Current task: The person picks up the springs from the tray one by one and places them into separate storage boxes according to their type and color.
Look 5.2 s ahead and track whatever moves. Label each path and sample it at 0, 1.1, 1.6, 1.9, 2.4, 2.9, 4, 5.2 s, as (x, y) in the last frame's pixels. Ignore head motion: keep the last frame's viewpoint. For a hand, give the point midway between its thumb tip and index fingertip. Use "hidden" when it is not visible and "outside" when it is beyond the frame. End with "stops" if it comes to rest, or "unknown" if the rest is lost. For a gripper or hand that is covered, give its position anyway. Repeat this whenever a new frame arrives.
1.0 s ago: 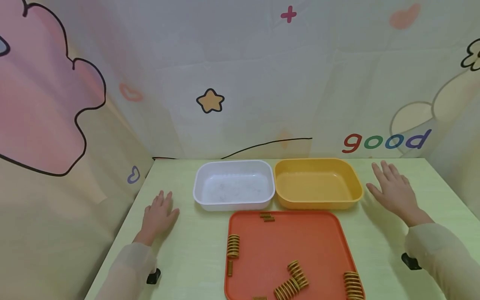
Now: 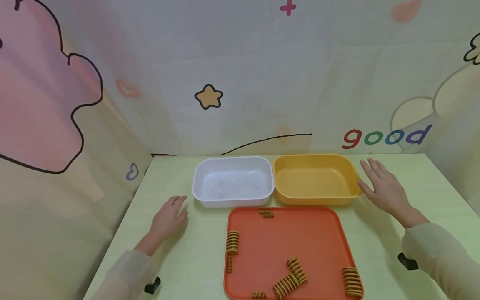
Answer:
left hand: (192, 200) (209, 210) (216, 215) (220, 219) (225, 224) (229, 228) (234, 230) (236, 221)
right hand: (355, 169) (346, 176) (341, 179) (337, 181) (330, 186) (322, 187) (309, 197) (299, 203)

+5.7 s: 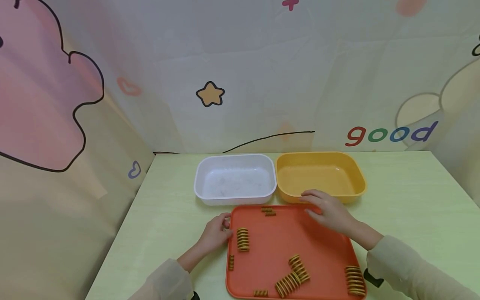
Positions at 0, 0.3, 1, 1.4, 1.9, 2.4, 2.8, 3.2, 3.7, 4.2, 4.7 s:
right hand: (300, 202) (300, 202) (294, 204) (288, 208) (280, 211) (277, 209) (273, 208) (269, 206) (268, 206) stops

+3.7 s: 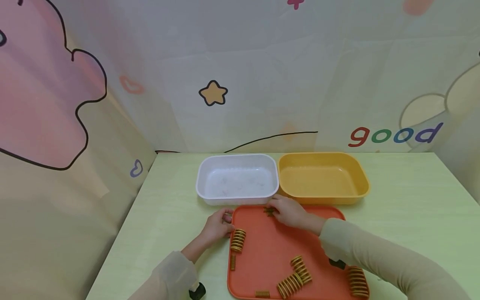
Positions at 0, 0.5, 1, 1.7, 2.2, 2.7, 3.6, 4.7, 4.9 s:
small gold spring: (269, 210) (267, 211) (266, 212) (266, 213) (268, 211) (268, 209) (273, 202) (285, 179) (288, 177)
right hand: (270, 206) (270, 207) (268, 209) (270, 210) (271, 209) (270, 208) (274, 200) (286, 180) (289, 178)

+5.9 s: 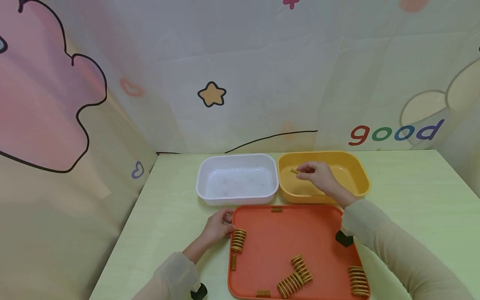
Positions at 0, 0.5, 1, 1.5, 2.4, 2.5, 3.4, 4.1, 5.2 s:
small gold spring: (295, 171) (295, 171) (295, 170) (296, 170) (298, 174) (298, 174) (298, 178) (298, 183) hidden

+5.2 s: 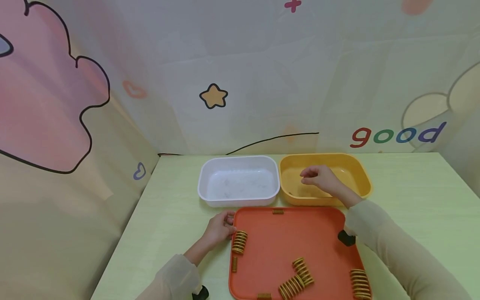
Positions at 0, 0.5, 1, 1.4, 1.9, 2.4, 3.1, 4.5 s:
right hand: (300, 176) (298, 178) (295, 181) (292, 185) (289, 190) (287, 196) (283, 205) (278, 211)

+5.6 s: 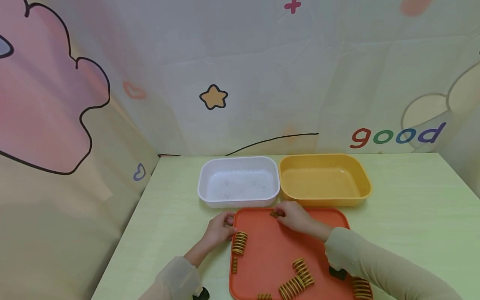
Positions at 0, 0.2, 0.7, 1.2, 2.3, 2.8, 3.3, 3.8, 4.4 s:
small gold spring: (275, 214) (274, 214) (274, 217) (273, 213) (274, 201) (276, 195) (286, 189) (289, 185) (293, 182)
right hand: (277, 212) (276, 212) (277, 213) (275, 211) (277, 199) (280, 195) (287, 187) (291, 184) (295, 182)

